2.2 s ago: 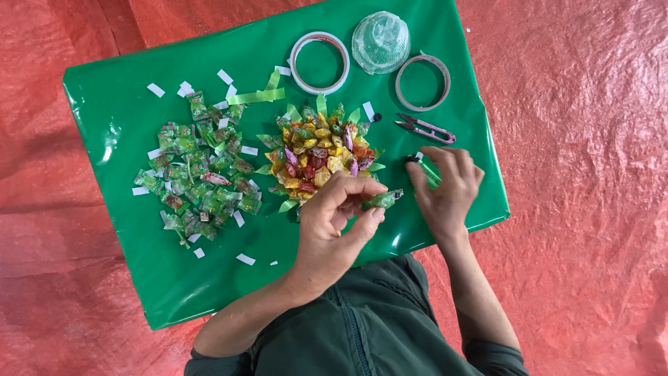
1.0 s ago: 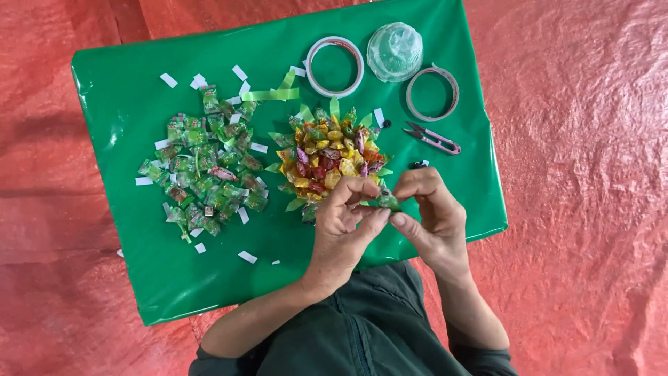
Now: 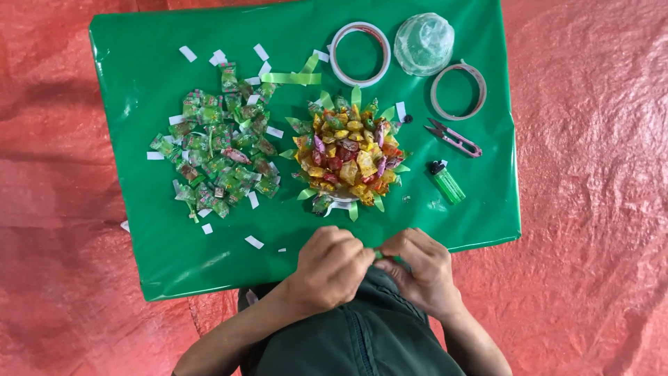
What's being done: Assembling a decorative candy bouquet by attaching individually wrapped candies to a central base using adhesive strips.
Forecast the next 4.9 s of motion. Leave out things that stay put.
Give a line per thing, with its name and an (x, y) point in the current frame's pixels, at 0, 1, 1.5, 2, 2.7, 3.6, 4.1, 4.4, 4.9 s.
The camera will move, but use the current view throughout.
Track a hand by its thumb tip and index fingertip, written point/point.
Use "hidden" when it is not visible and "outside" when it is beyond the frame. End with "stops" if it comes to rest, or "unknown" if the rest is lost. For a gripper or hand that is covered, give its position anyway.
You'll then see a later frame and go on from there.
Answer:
green wrapped candy: (377, 254) (353, 271) (308, 231) (329, 223) (326, 224) (306, 227) (306, 181) (325, 166) (321, 170)
left hand: (371, 265)/(371, 251) (346, 264)/(346, 269) (293, 229)/(297, 230) (318, 218)/(321, 217) (316, 222)/(318, 218) (290, 227)/(293, 225) (290, 177)/(295, 178) (322, 153)/(318, 161) (313, 162)/(312, 167)
right hand: (374, 264)/(383, 256) (349, 279)/(361, 280) (349, 245)/(349, 239) (354, 243)/(353, 243) (350, 240)/(351, 236) (341, 227)/(339, 229) (346, 225)/(342, 220) stops

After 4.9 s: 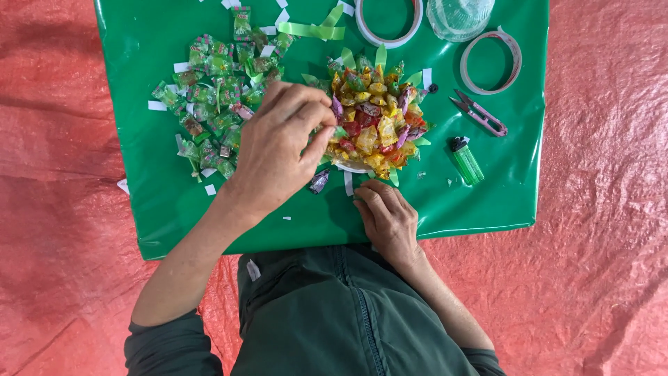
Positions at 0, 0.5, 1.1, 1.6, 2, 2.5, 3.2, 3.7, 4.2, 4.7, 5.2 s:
green wrapped candy: (339, 133) (343, 132) (347, 132) (339, 118) (332, 106) (321, 88) (336, 113) (324, 129) (323, 138) (327, 145) (312, 160)
green wrapped candy: (361, 182) (361, 182) (390, 180) (415, 179) (415, 179) (414, 178) (430, 176) (448, 147) (434, 151) (438, 158) (425, 162)
left hand: (331, 123)/(330, 128) (358, 137)/(367, 113) (353, 117)/(362, 102) (347, 133)/(355, 129) (342, 134)/(342, 134) (312, 74)/(314, 80) (324, 103)/(329, 103) (311, 123)/(315, 125) (308, 131)/(313, 133) (307, 141)/(312, 142) (296, 150)/(299, 152)
right hand: (356, 195)/(356, 189) (359, 199)/(353, 191) (376, 201)/(374, 198) (432, 181)/(427, 179) (433, 182)/(429, 179) (432, 180)/(428, 179) (450, 176)/(444, 172) (451, 157)/(457, 154) (450, 145)/(454, 143) (454, 155)/(456, 153) (457, 161)/(459, 152)

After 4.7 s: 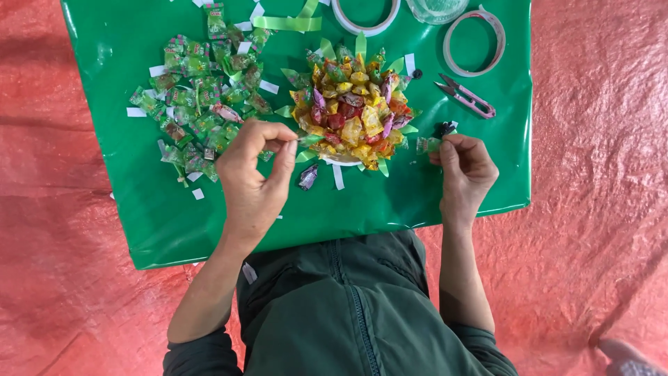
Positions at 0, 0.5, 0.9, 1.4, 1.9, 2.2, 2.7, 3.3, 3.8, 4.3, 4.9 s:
green wrapped candy: (310, 140) (297, 155) (275, 137) (286, 131) (273, 117) (278, 124) (287, 127) (290, 117) (294, 112) (294, 102) (315, 77)
purple wrapped candy: (308, 178) (308, 178) (308, 178) (311, 177) (356, 189) stops
yellow wrapped candy: hidden hidden hidden hidden hidden hidden hidden hidden (367, 115) (402, 123) (460, 120)
left hand: (290, 137)/(295, 138) (279, 147)/(282, 148) (251, 128)/(257, 127) (267, 120)/(270, 120) (249, 114)/(253, 112) (256, 115)/(261, 115) (267, 113)/(271, 115) (270, 106)/(277, 105) (278, 104)/(273, 89) (284, 94)/(281, 85) (310, 63)/(312, 63)
right hand: (443, 141)/(445, 139) (445, 147)/(448, 137) (424, 174)/(416, 177) (302, 199)/(304, 189) (366, 196)/(362, 195) (384, 125)/(383, 112) (361, 113)/(354, 94) (361, 118)/(359, 99) (374, 119)/(375, 109) (409, 122)/(420, 109) (482, 115)/(488, 110)

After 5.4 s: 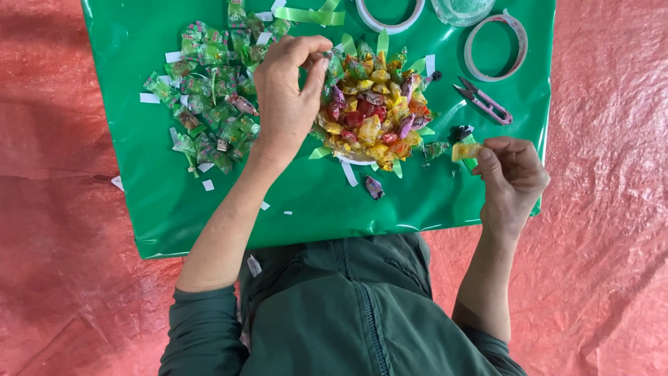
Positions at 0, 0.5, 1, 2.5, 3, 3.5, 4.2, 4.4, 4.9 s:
green wrapped candy: (435, 150) (435, 150) (441, 151) (374, 42) (403, 38) (437, 159) (317, 191) (298, 178) (295, 174)
yellow wrapped candy: (467, 151) (455, 152) hidden (453, 158) stops
left hand: (324, 57)/(329, 45) (311, 54)/(320, 40) (290, 80)/(295, 67) (262, 110)/(262, 96) (262, 112)/(263, 100) (285, 135)/(293, 125) (318, 193)/(321, 182) (299, 179)/(300, 170) (335, 189)/(337, 181)
right hand: (484, 147)/(489, 144) (476, 140)/(480, 138) (437, 153)/(448, 148) (375, 24)/(373, 20) (415, 18)/(414, 18) (450, 152)/(455, 149) (391, 207)/(391, 207) (428, 188)/(428, 189) (474, 176)/(474, 174)

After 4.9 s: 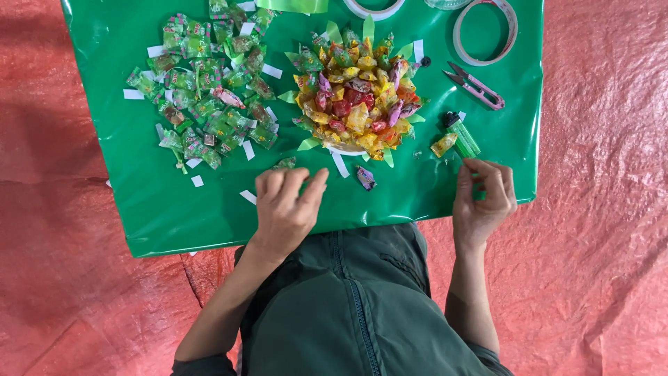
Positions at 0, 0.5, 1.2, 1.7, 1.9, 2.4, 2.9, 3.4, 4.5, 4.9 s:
light green ribbon leaf: hidden hidden hidden (358, 163) (345, 176) (350, 189) (355, 162) (349, 150) stops
left hand: (324, 179)/(326, 171) (324, 159)/(339, 160) (328, 166)/(333, 167) (350, 179)/(345, 173) (354, 180)/(348, 184) (347, 184)/(349, 199) (311, 174)/(321, 179) (306, 172)/(315, 176) (292, 169)/(301, 174) (262, 166)/(272, 169)
right hand: (466, 162)/(465, 160) (431, 176)/(429, 175) (345, 185)/(355, 161) (350, 200)/(363, 174) (341, 214)/(349, 194) (357, 202)/(351, 207) (364, 162)/(360, 167) (358, 153)/(357, 164) (406, 170)/(402, 165) (349, 187)/(354, 168)

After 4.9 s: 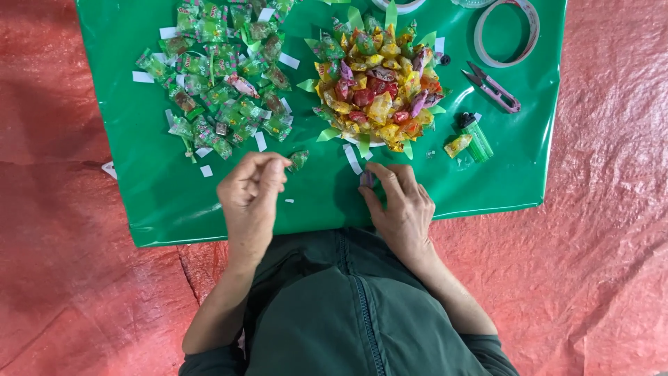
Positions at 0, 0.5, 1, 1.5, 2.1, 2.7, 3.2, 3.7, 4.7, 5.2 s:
green wrapped candy: (299, 160) (299, 160) (299, 160) hidden hidden (295, 161) (366, 204) (404, 181) (377, 160) (355, 144)
purple wrapped candy: (367, 179) (388, 166) (369, 144) (370, 144) (370, 142) (369, 141) (369, 141) (369, 141) (369, 141) hidden
left hand: (278, 160)/(288, 162) (299, 165)/(308, 169) (297, 166)/(307, 169) (329, 163)/(327, 152) (302, 137)/(302, 129) (298, 162)/(286, 153) (360, 204)/(362, 197) (361, 179)/(364, 149) (353, 176)/(358, 150) (342, 164)/(343, 143)
right hand: (362, 185)/(369, 165) (388, 168)/(397, 164) (376, 144)/(379, 142) (374, 148)/(379, 150) (378, 148)/(384, 147) (405, 159)/(412, 156) (362, 207)/(367, 195) (404, 183)/(413, 178) (382, 166)/(390, 169) (364, 147)/(359, 154)

